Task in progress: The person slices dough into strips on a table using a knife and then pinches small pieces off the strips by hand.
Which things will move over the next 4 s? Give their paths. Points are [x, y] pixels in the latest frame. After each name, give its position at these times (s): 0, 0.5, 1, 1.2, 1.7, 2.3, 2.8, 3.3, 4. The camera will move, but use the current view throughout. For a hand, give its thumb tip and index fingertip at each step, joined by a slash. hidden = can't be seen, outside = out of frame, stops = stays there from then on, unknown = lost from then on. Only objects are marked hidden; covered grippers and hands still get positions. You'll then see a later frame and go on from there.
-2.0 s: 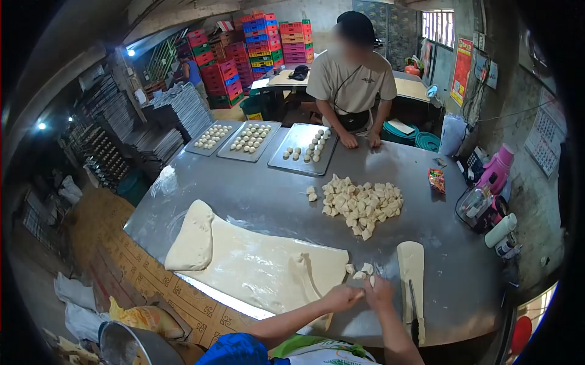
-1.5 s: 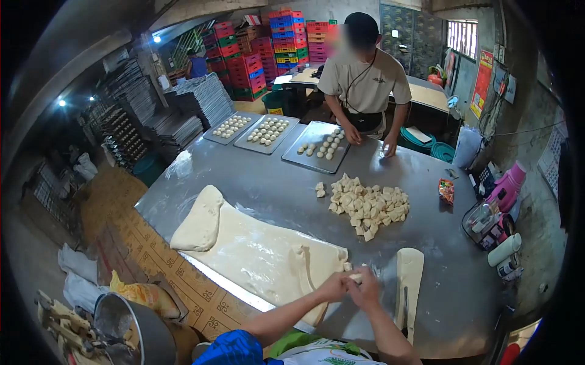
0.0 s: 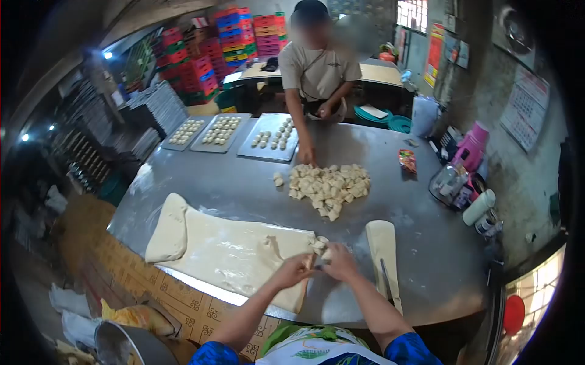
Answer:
thin dough strip: [277, 254] [277, 253] [275, 248] [280, 248] [283, 252] [278, 248] [325, 267] [320, 267] [326, 279]
left hand: [311, 273]/[320, 265] [304, 273]/[315, 264] [308, 260]/[315, 251] [311, 270]/[319, 261] [309, 266]/[317, 256] [301, 257]/[307, 246] [317, 275]/[325, 262] [321, 275]/[325, 272] [323, 278]/[330, 274]
right hand: [324, 260]/[329, 253] [317, 255]/[324, 252] [306, 251]/[314, 247] [324, 252]/[331, 246] [317, 250]/[321, 239] [304, 254]/[308, 244] [333, 258]/[336, 252] [326, 260]/[334, 258] [334, 261]/[342, 254]

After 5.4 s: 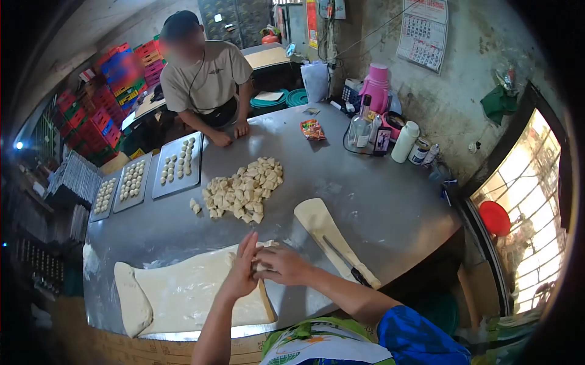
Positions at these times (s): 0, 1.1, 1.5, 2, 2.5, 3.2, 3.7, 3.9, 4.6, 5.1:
black-handled knife: [347, 262] [347, 262] [347, 262] [347, 262] [350, 257] [354, 250] [296, 203] [348, 266] [401, 320] [314, 209]
thin dough strip: [253, 267] [272, 284] [262, 268] hidden hidden hidden hidden hidden hidden hidden
thin dough strip: hidden hidden hidden hidden hidden hidden hidden [320, 242] [331, 255] [323, 241]
handful of small dough pieces: [263, 250] [263, 250] [263, 250] [267, 258] [261, 170] stops
left hand: [252, 258]/[249, 240] [270, 285]/[274, 273] [261, 279]/[266, 270] [249, 269]/[247, 256] [245, 226]/[235, 206] [304, 221]/[300, 215] [293, 220]/[291, 216] [297, 227]/[294, 220] [349, 281]/[343, 277] [311, 230]/[306, 228]
right hand: [261, 265]/[255, 247] [275, 263]/[278, 256] [258, 270]/[261, 263] [273, 266]/[274, 244] [272, 207]/[276, 185] [362, 270]/[359, 259] [307, 223]/[302, 209] [349, 270]/[342, 254] [406, 326]/[398, 311] [328, 229]/[320, 212]

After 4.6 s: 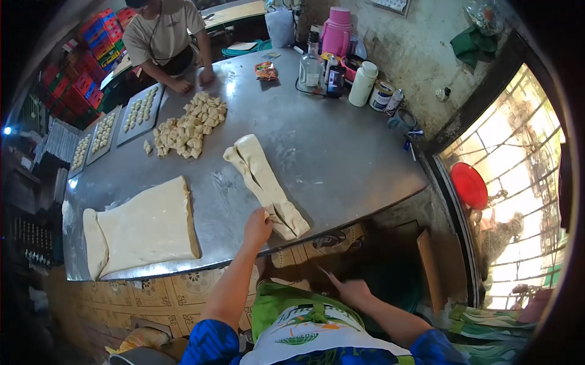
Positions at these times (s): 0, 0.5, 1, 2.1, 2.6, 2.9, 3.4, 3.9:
black-handled knife: [333, 279] [250, 145] [280, 198] [318, 191] [305, 183] stops
thin dough strip: [254, 190] [244, 174] [250, 180] [253, 184] [245, 179] [252, 196] [209, 161] [172, 194]
left hand: [272, 221]/[267, 217] [233, 162]/[230, 160] [238, 155]/[235, 150] [272, 212]/[264, 206] [264, 220]/[264, 215] [263, 229]/[262, 229] [200, 221]/[192, 195] [212, 218]/[211, 207]
right hand: [337, 288]/[329, 267] [258, 164]/[252, 147] [282, 206]/[278, 190] [327, 213]/[328, 198] [223, 155]/[229, 155] [223, 171]/[225, 168] [227, 189]/[234, 186] [180, 201]/[190, 199]

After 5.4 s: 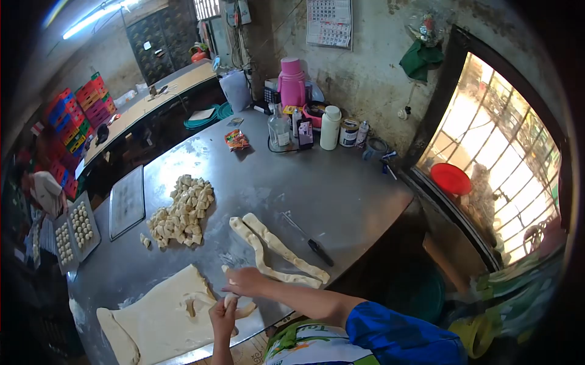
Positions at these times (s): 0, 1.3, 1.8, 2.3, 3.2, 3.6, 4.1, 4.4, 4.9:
thin dough strip: [208, 299] [192, 303] [188, 302] [196, 300] [187, 298] [190, 299] [195, 296] [191, 298] [187, 299]
left hand: [238, 307]/[239, 304] [223, 296]/[222, 287] [232, 308]/[231, 296] [238, 306]/[240, 297] [212, 288]/[208, 275] [224, 305]/[225, 289] [233, 297]/[233, 288] [220, 287]/[220, 278] [215, 298]/[215, 283]
right hand: [233, 288]/[237, 281] [226, 303]/[227, 295] [243, 286]/[245, 276] [238, 285]/[240, 278] [213, 291]/[216, 281] [227, 277]/[230, 268] [225, 286]/[226, 273] [225, 292]/[222, 280] [218, 284]/[220, 276]

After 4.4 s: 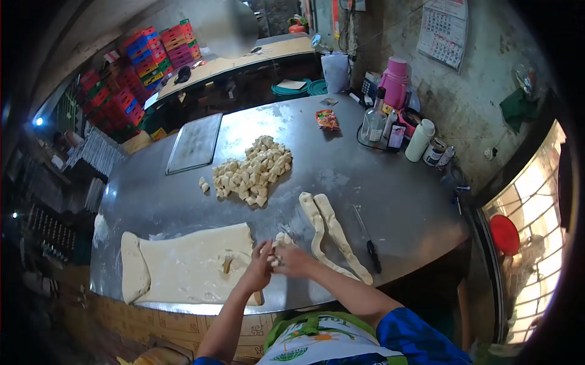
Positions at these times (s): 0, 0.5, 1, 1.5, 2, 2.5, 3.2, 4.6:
thin dough strip: [238, 257] [230, 256] [234, 260] [259, 259] [256, 256] [260, 258] [263, 261] [273, 262]
left hand: [273, 256]/[277, 247] [259, 264]/[266, 250] [261, 272]/[268, 255] [264, 268]/[266, 254] [259, 260]/[262, 250] [262, 256]/[267, 246] [267, 261]/[269, 252] [273, 261]/[277, 253]
right hand: [274, 262]/[275, 250] [269, 252]/[273, 244] [266, 247]/[275, 240] [263, 256]/[268, 251] [254, 263]/[258, 252] [263, 258]/[267, 249] [264, 267]/[268, 257] [274, 269]/[275, 260]

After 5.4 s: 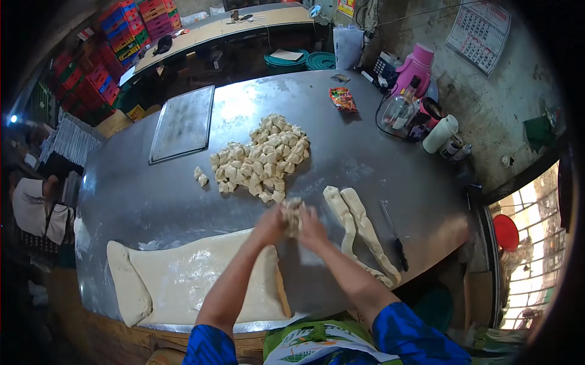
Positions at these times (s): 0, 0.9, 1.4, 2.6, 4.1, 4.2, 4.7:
thin dough strip: [348, 239] [368, 265] [288, 293] [273, 295] [272, 292] [268, 289] [264, 292]
handful of small dough pieces: [292, 217] [266, 157] stops
left hand: [284, 228]/[284, 216] [360, 290]/[363, 289] [325, 302]/[328, 278] [327, 284]/[328, 276] [320, 284]/[323, 272] [318, 289]/[322, 278] [316, 281]/[321, 270]
right hand: [293, 234]/[301, 204] [350, 245]/[357, 238] [322, 303]/[321, 293] [320, 282]/[321, 271] [315, 282]/[320, 275] [317, 271]/[324, 268] [314, 283]/[314, 273]

